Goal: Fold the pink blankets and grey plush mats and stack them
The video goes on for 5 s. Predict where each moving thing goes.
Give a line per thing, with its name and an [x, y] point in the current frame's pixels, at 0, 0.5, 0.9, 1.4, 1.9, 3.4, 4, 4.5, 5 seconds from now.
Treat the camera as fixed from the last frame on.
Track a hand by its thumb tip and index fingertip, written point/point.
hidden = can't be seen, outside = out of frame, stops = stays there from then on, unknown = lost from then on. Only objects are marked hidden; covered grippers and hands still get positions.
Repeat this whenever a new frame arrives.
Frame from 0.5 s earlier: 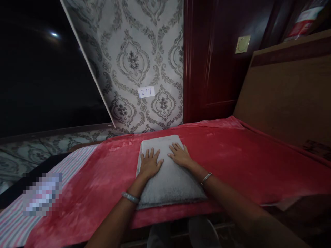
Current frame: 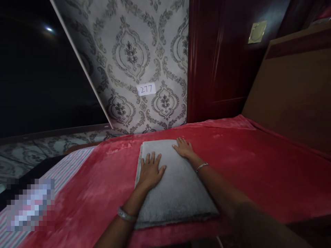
left hand: [164, 166]/[160, 155] [165, 166]/[160, 155] [166, 166]/[161, 155] [167, 199]/[161, 178] [166, 203]/[156, 180] [166, 207]/[157, 183] [163, 205]/[156, 185] [161, 203]/[157, 186] [130, 208]/[140, 192]
right hand: [173, 145]/[177, 139] [170, 172]/[170, 158] [181, 204]/[174, 186] [186, 194]/[177, 180] [162, 164]/[158, 156] [144, 158]/[143, 151] [157, 160]/[156, 152] [196, 187]/[190, 174] [208, 192]/[197, 174]

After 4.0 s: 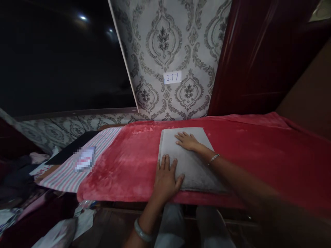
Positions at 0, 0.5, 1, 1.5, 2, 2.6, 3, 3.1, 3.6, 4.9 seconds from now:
folded grey plush mat: [188, 158] [188, 158] [188, 158] [188, 158] [188, 158] [188, 158] [190, 155] [190, 154] [194, 158] [280, 171]
left hand: [181, 176]/[176, 161] [180, 174]/[176, 161] [154, 172]/[162, 163] [153, 175]/[166, 165] [150, 173]/[167, 168] [150, 171]/[164, 167] [155, 172]/[166, 167] [156, 169]/[167, 163] [164, 161]/[172, 154] [158, 141]/[154, 131]
right hand: [176, 142]/[175, 136] [213, 168]/[207, 158] [224, 174]/[215, 158] [220, 180]/[213, 162] [216, 181]/[209, 165] [222, 183]/[208, 166] [228, 187]/[209, 167] [227, 188]/[206, 169] [218, 188]/[206, 167] [320, 147]/[323, 138]

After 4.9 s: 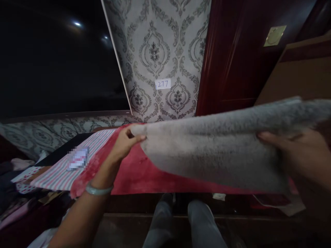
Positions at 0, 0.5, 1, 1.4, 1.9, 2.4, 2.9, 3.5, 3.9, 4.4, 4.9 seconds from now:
folded grey plush mat: [217, 146] [181, 157] stops
left hand: [147, 136]/[144, 130] [155, 138]/[152, 140] [156, 137]/[151, 136] [171, 148]/[168, 141] [170, 148]/[167, 140] [170, 147]/[167, 140] [174, 147]/[170, 139] [167, 142]/[162, 137] [162, 142]/[157, 139] [182, 165]/[178, 152] [154, 160]/[151, 151]

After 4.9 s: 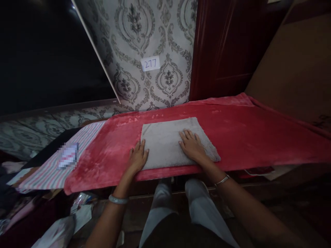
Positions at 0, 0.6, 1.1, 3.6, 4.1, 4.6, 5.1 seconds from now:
folded grey plush mat: [175, 143] [170, 143] [171, 139] [210, 130] hidden hidden hidden
left hand: [147, 150]/[143, 141] [143, 139]/[140, 136] [146, 132]/[135, 127] [199, 105]/[193, 113] unknown
right hand: [180, 142]/[179, 133] [201, 132]/[201, 126] [195, 122]/[195, 110] [246, 143]/[250, 124] unknown

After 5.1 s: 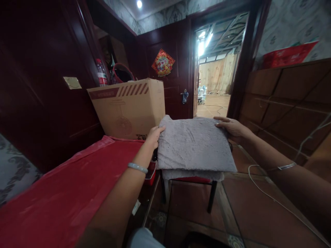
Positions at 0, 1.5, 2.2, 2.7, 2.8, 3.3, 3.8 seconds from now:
left hand: [168, 127]/[167, 127] [184, 136]/[179, 124] [179, 134]/[176, 123] [174, 136]/[168, 125] [174, 135]/[169, 124] [158, 143]/[155, 132] outside/[37, 239]
right hand: [214, 125]/[212, 117] [198, 124]/[196, 119] [194, 124]/[193, 120] unknown

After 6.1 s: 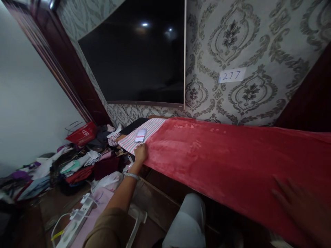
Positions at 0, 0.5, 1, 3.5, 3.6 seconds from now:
left hand: [146, 147]/[146, 146] [142, 146]/[140, 146] [145, 145]/[141, 145] [190, 133]/[189, 128] [189, 132]/[187, 127]

